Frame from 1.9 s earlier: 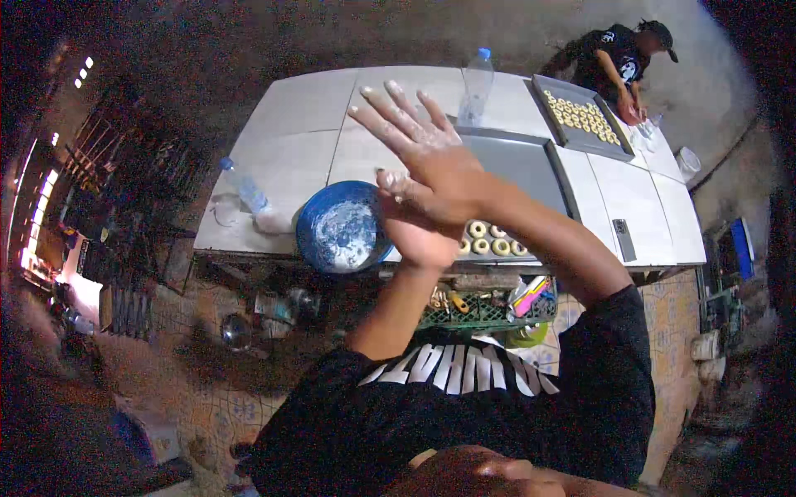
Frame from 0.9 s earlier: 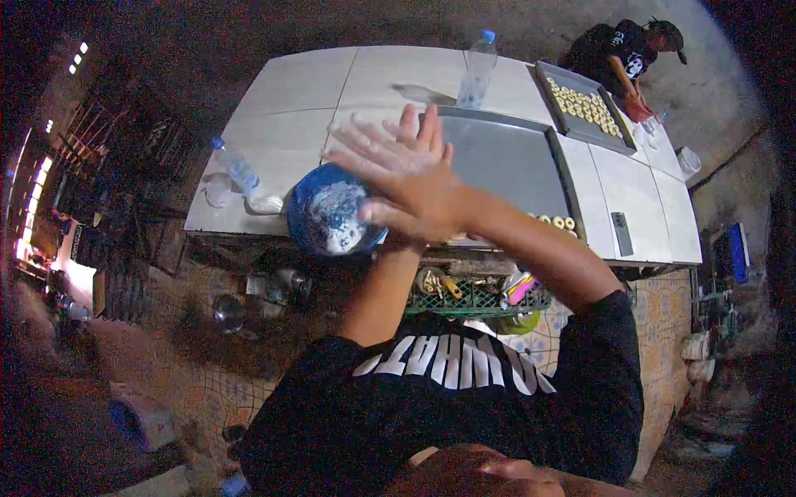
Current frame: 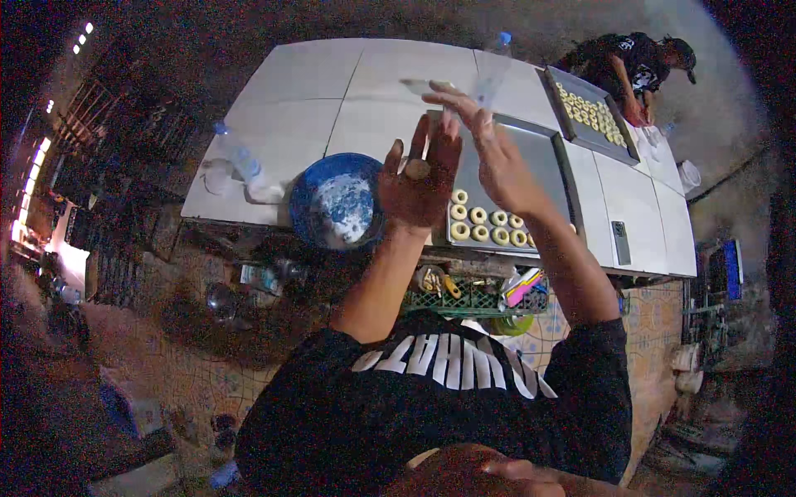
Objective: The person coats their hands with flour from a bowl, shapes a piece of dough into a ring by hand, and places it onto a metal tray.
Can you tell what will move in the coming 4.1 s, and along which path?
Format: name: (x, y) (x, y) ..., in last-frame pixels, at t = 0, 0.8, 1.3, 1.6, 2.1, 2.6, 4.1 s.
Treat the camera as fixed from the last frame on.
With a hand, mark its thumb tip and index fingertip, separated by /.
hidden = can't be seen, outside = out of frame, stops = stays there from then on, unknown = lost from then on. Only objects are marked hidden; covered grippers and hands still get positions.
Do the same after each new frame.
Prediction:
small piece of pale dough: (417, 169) (417, 183) (411, 187) (413, 189) (413, 187) (410, 190) (370, 211)
left hand: (394, 143)/(425, 119) (386, 139)/(426, 110) (371, 148)/(412, 107) (374, 149)/(412, 106) (372, 143)/(410, 104) (370, 143)/(416, 109) (327, 170)/(374, 135)
right hand: (485, 112)/(435, 93) (446, 225)/(434, 188) (437, 226)/(422, 197) (436, 228)/(420, 198) (434, 219)/(420, 197) (417, 230)/(414, 188) (367, 261)/(373, 218)

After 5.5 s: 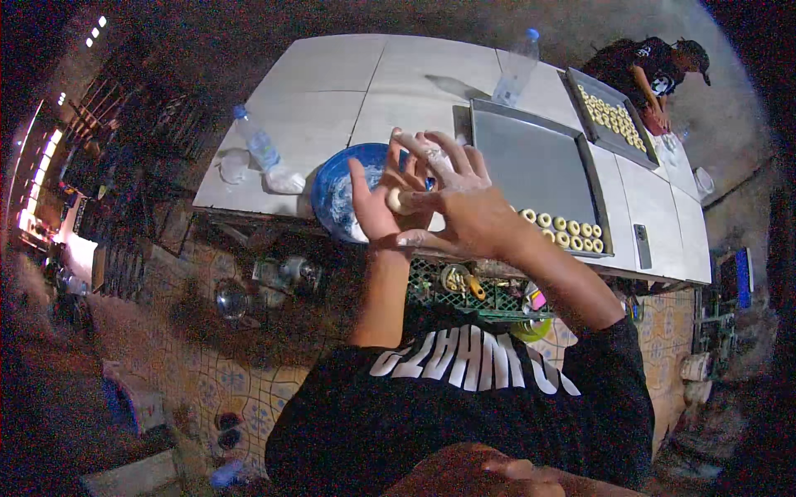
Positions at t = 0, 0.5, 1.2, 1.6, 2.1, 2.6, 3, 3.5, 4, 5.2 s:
small piece of pale dough: (398, 200) (406, 190) (436, 199) (470, 211) (507, 224) (522, 218) (510, 211) (475, 224) (470, 220) (462, 213)
left hand: (346, 160)/(400, 129) (359, 159)/(408, 136) (428, 169)/(455, 171) (486, 191)/(494, 195) (508, 209)/(516, 217) (507, 215)/(515, 211) (496, 205)/(504, 205) (467, 183)/(501, 197) (463, 179)/(495, 190) (457, 178)/(489, 190)
right hand: (403, 248)/(402, 199) (420, 216)/(409, 193) (452, 219)/(443, 200) (485, 231)/(479, 201) (500, 240)/(512, 211) (518, 227)/(528, 213) (512, 224)/(518, 204) (480, 239)/(488, 212) (479, 242)/(481, 221) (465, 241)/(471, 219)

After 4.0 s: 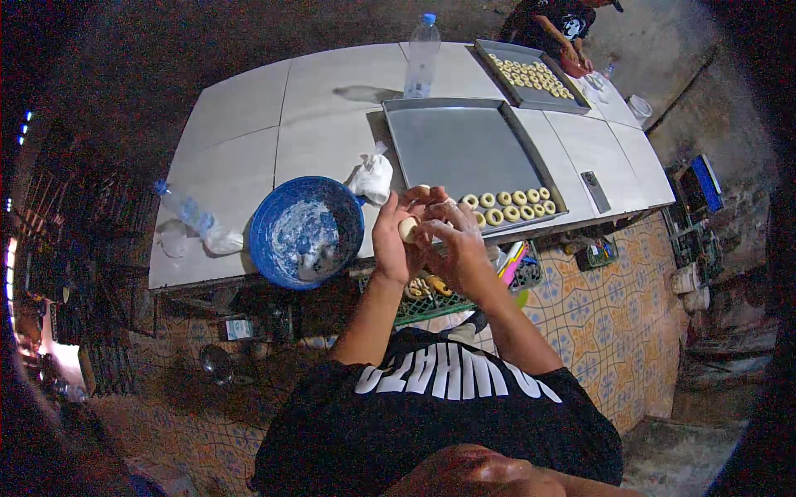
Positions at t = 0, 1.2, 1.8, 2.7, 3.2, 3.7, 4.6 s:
small piece of pale dough: (408, 230) (398, 227) (387, 223) (385, 226) (384, 231) hidden hidden
left hand: (389, 191)/(425, 192) (383, 192)/(419, 195) (374, 193)/(405, 197) (368, 192)/(389, 203) (368, 196)/(393, 205) (370, 197)/(388, 206) (377, 197)/(391, 213)
right hand: (425, 248)/(420, 228) (409, 253)/(409, 230) (400, 255)/(397, 229) (396, 249)/(393, 227) (390, 251)/(390, 232) (392, 257)/(392, 232) (392, 242)/(381, 234)

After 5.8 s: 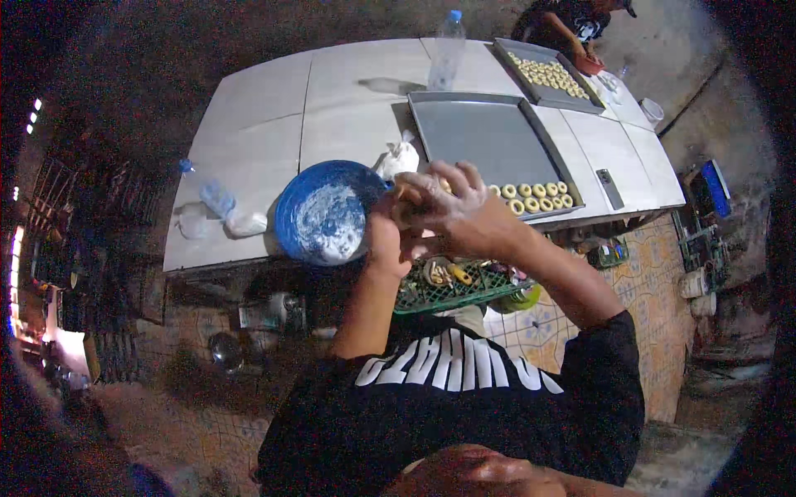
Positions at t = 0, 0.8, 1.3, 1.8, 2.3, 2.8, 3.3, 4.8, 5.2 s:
small piece of pale dough: hidden (378, 220) (390, 218) (387, 216) (392, 215) (398, 214) hidden hidden (388, 222)
left hand: (391, 186)/(413, 193) (362, 192)/(390, 201) (379, 185)/(400, 194) (379, 184)/(401, 196) (392, 187)/(415, 203) (390, 181)/(410, 192) (390, 186)/(407, 192) (386, 192)/(407, 206) (377, 192)/(400, 209)
right hand: (424, 253)/(408, 223) (395, 249)/(387, 211) (414, 260)/(405, 223) (401, 261)/(398, 214) (428, 209)/(399, 207) (409, 259)/(408, 222) (410, 252)/(410, 222) (403, 240)/(399, 224) (390, 262)/(398, 226)

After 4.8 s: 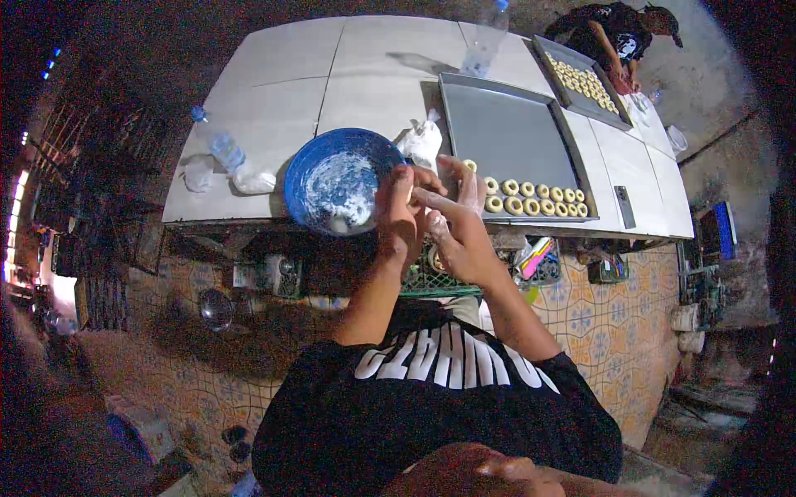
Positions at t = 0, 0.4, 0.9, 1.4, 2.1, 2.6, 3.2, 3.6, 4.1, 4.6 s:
small piece of pale dough: hidden (403, 198) (402, 201) (446, 185) (453, 187) (452, 171) (475, 175) (493, 174) (508, 186) (504, 189)
left hand: (405, 167)/(424, 185) (396, 166)/(417, 187) (391, 168)/(414, 180) (433, 175)/(443, 167) (448, 185)/(451, 178) (459, 186)/(451, 160) (482, 189)/(473, 171) (487, 188)/(483, 168) (494, 200)/(501, 177) (491, 186)/(494, 175)
right hand: (417, 220)/(414, 203) (399, 241)/(413, 204) (414, 231)/(411, 205) (452, 197)/(440, 184) (453, 197)/(445, 186) (463, 215)/(457, 180) (478, 210)/(482, 179) (490, 215)/(498, 180) (501, 195)/(508, 185) (503, 200)/(494, 187)

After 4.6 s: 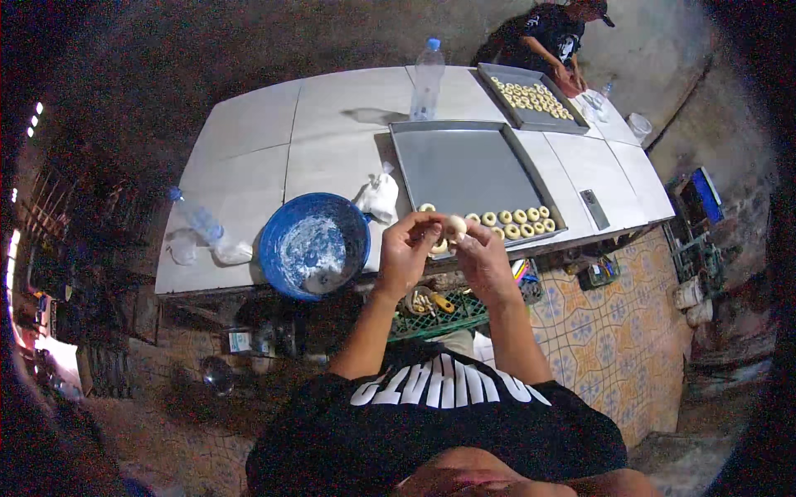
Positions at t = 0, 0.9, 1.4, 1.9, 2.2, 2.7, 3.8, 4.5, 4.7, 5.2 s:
small piece of pale dough: (454, 227) (431, 235) (423, 243) (423, 240) (431, 239) (429, 241) (425, 233) (431, 234) (429, 232) (422, 233)
left hand: (441, 228)/(443, 216) (421, 235)/(423, 222) (425, 244)/(426, 226) (413, 238)/(416, 229) (421, 241)/(426, 225) (427, 240)/(428, 224) (425, 230)/(427, 212) (433, 245)/(427, 215) stops
right hand: (454, 238)/(445, 227) (432, 250)/(425, 233) (426, 257)/(415, 244) (442, 256)/(423, 243) (439, 250)/(428, 239) (438, 250)/(422, 242) (444, 240)/(421, 227) (445, 242)/(424, 233) (453, 233)/(427, 227) (455, 233)/(428, 232)

